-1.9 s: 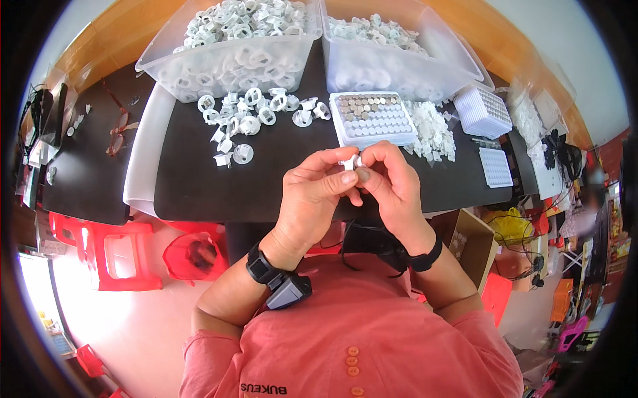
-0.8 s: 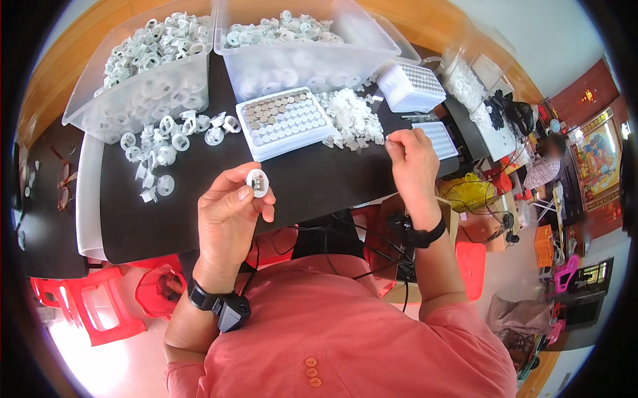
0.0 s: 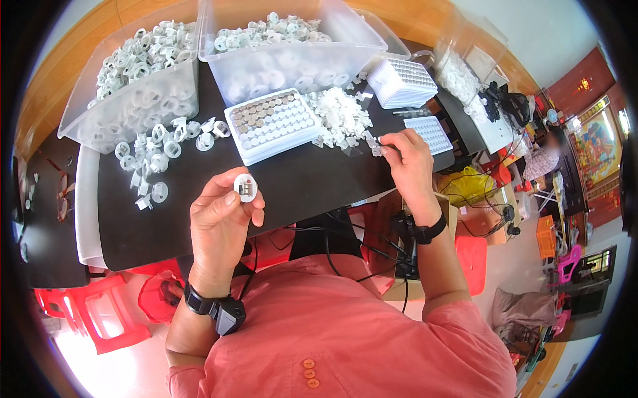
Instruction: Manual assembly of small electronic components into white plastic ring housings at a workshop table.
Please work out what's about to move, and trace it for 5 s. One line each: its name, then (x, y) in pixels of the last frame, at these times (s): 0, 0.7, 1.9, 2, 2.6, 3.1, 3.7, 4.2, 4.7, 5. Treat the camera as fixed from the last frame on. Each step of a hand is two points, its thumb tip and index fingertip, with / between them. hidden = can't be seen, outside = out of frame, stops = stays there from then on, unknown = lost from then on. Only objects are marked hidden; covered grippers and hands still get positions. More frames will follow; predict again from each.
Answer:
white plastic ring housing with batteries: (245, 187) (246, 188) (226, 156) (223, 158) (220, 163) (221, 151) (228, 168) (233, 166) stops
small white plastic cover: (377, 150) (369, 155) (225, 211) (225, 211) (229, 213) (266, 220) (274, 219) (275, 218) (222, 214) (221, 220)
small white plastic cover: (372, 142) (363, 155) (360, 162) stops
left hand: (232, 193)/(242, 170) (234, 193)/(244, 170) (206, 159)/(225, 141) (206, 161)/(218, 146) (201, 164)/(220, 149) (203, 154)/(218, 142) (207, 168)/(224, 154) (213, 168)/(229, 153) stops
right hand: (386, 149)/(387, 145) (377, 159)/(377, 155) (226, 214)/(226, 207) (220, 213)/(218, 205) (236, 207)/(228, 204) (248, 161)/(249, 156) (285, 231)/(279, 218) (287, 222)/(282, 220) (233, 217)/(225, 204) (237, 219)/(223, 209)

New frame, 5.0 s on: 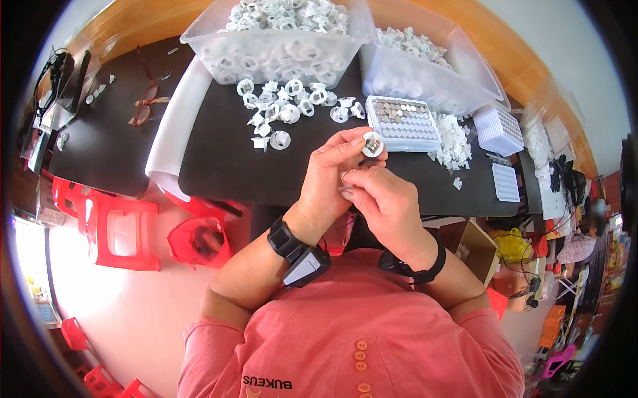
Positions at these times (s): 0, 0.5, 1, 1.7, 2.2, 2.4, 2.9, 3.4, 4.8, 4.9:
white plastic ring housing with batteries: (372, 144) (373, 148) (374, 147) (374, 148) (377, 152) (379, 155) (379, 155) (379, 156) stops
small white plastic cover: (344, 187) (382, 144) (379, 142) (380, 142) (384, 147) (387, 150) (383, 150) stops
left hand: (355, 136)/(368, 131) (357, 145)/(371, 136) (359, 144)/(375, 138) (360, 145)/(373, 138) (360, 147)/(374, 142) (360, 148)/(374, 143) (364, 148)/(377, 145) (364, 148)/(378, 144) (366, 148)/(384, 145) (365, 148)/(384, 146)
right hand: (355, 192)/(349, 179) (389, 144)/(392, 140) (383, 144)/(387, 144) (382, 148)/(388, 149) (387, 151)/(392, 153) (391, 153)/(396, 156) (383, 155)/(391, 152) stops

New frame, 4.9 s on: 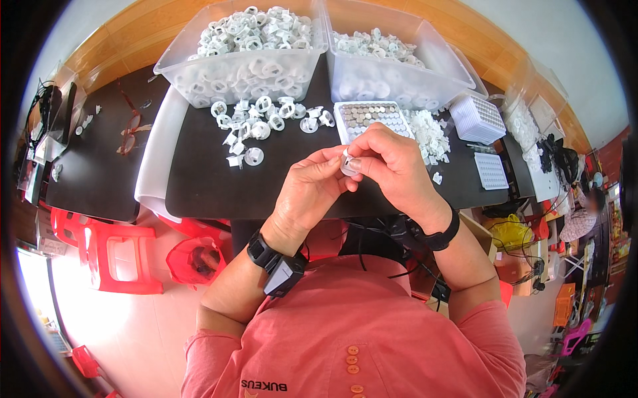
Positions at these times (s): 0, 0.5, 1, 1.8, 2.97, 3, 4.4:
small white plastic cover: (348, 156) (349, 161) (351, 162) (354, 165) (354, 167) (354, 169) (354, 159)

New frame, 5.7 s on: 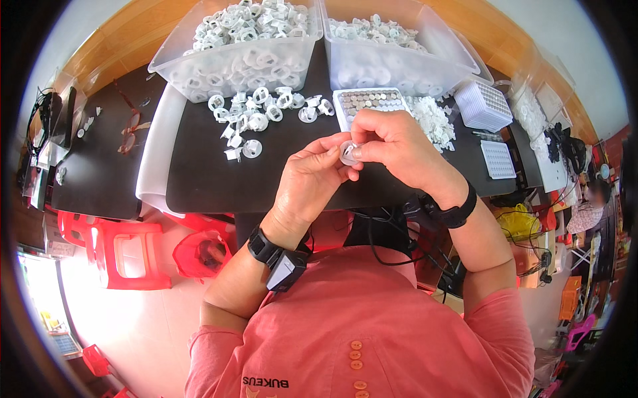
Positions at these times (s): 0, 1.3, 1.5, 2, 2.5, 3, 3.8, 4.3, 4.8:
right hand: (354, 148)/(372, 150) (357, 152)/(358, 144) (362, 153)/(361, 152) (356, 157)/(356, 148) (355, 151)/(358, 148) (360, 148)/(358, 147) (355, 150)/(357, 151) (360, 153)/(364, 152) (355, 157)/(359, 137)

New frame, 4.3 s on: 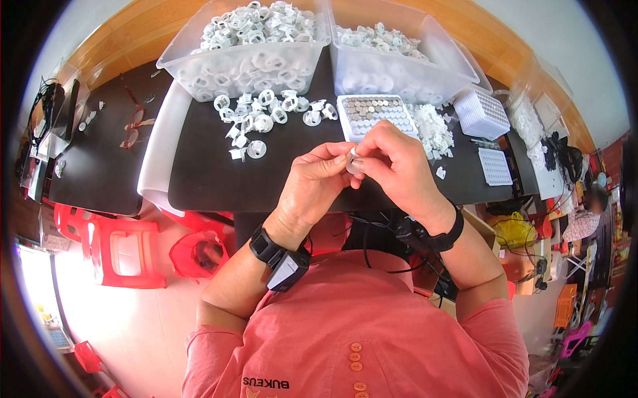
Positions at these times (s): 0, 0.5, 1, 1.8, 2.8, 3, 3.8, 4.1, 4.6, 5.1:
white plastic ring housing: (256, 149) (256, 149) (256, 149) (256, 149) (277, 154) (290, 155) (358, 162) (360, 171) (363, 167) (347, 163)
left hand: (341, 152)/(356, 146) (341, 153)/(355, 147) (337, 149)/(354, 143) (309, 136)/(333, 125) (218, 161)/(228, 148) (247, 162)/(257, 149) (337, 148)/(347, 151) (345, 155)/(360, 161) (343, 154)/(359, 156) (331, 157)/(342, 153)
right hand: (362, 157)/(366, 155) (357, 161)/(361, 141) (358, 155)/(364, 141) (394, 42)/(405, 44) (276, 153)/(274, 146) (293, 159)/(294, 150) (369, 154)/(368, 150) (367, 158)/(362, 150) (363, 177)/(366, 156) (408, 124)/(414, 119)

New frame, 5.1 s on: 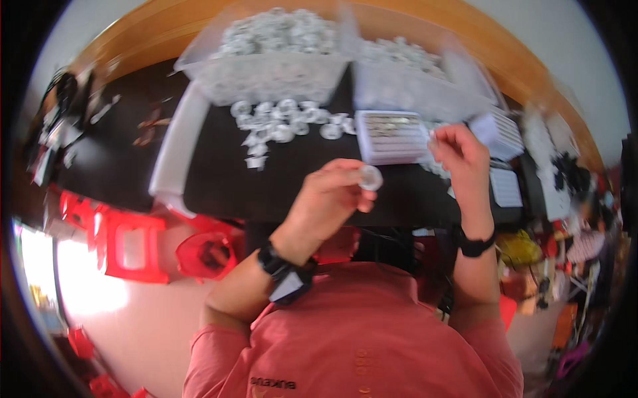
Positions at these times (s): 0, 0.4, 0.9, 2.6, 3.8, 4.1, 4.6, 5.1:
white plastic ring housing: (370, 178) (360, 168) (372, 173) (376, 178) (366, 166) (373, 172) stops
silver button cell battery: hidden hidden hidden (407, 153) (342, 206) (381, 176) hidden hidden
left hand: (355, 171)/(366, 168) (347, 162)/(361, 161) (369, 168)/(376, 161) (359, 170)/(373, 166) (353, 161)/(365, 156) (360, 166)/(373, 161) stops
right hand: (432, 145)/(438, 140) (425, 136)/(423, 128) (433, 133)/(432, 124) (415, 154)/(409, 159) (346, 214)/(351, 205) (386, 175)/(389, 166) (383, 172)/(383, 169) (377, 165)/(384, 166)

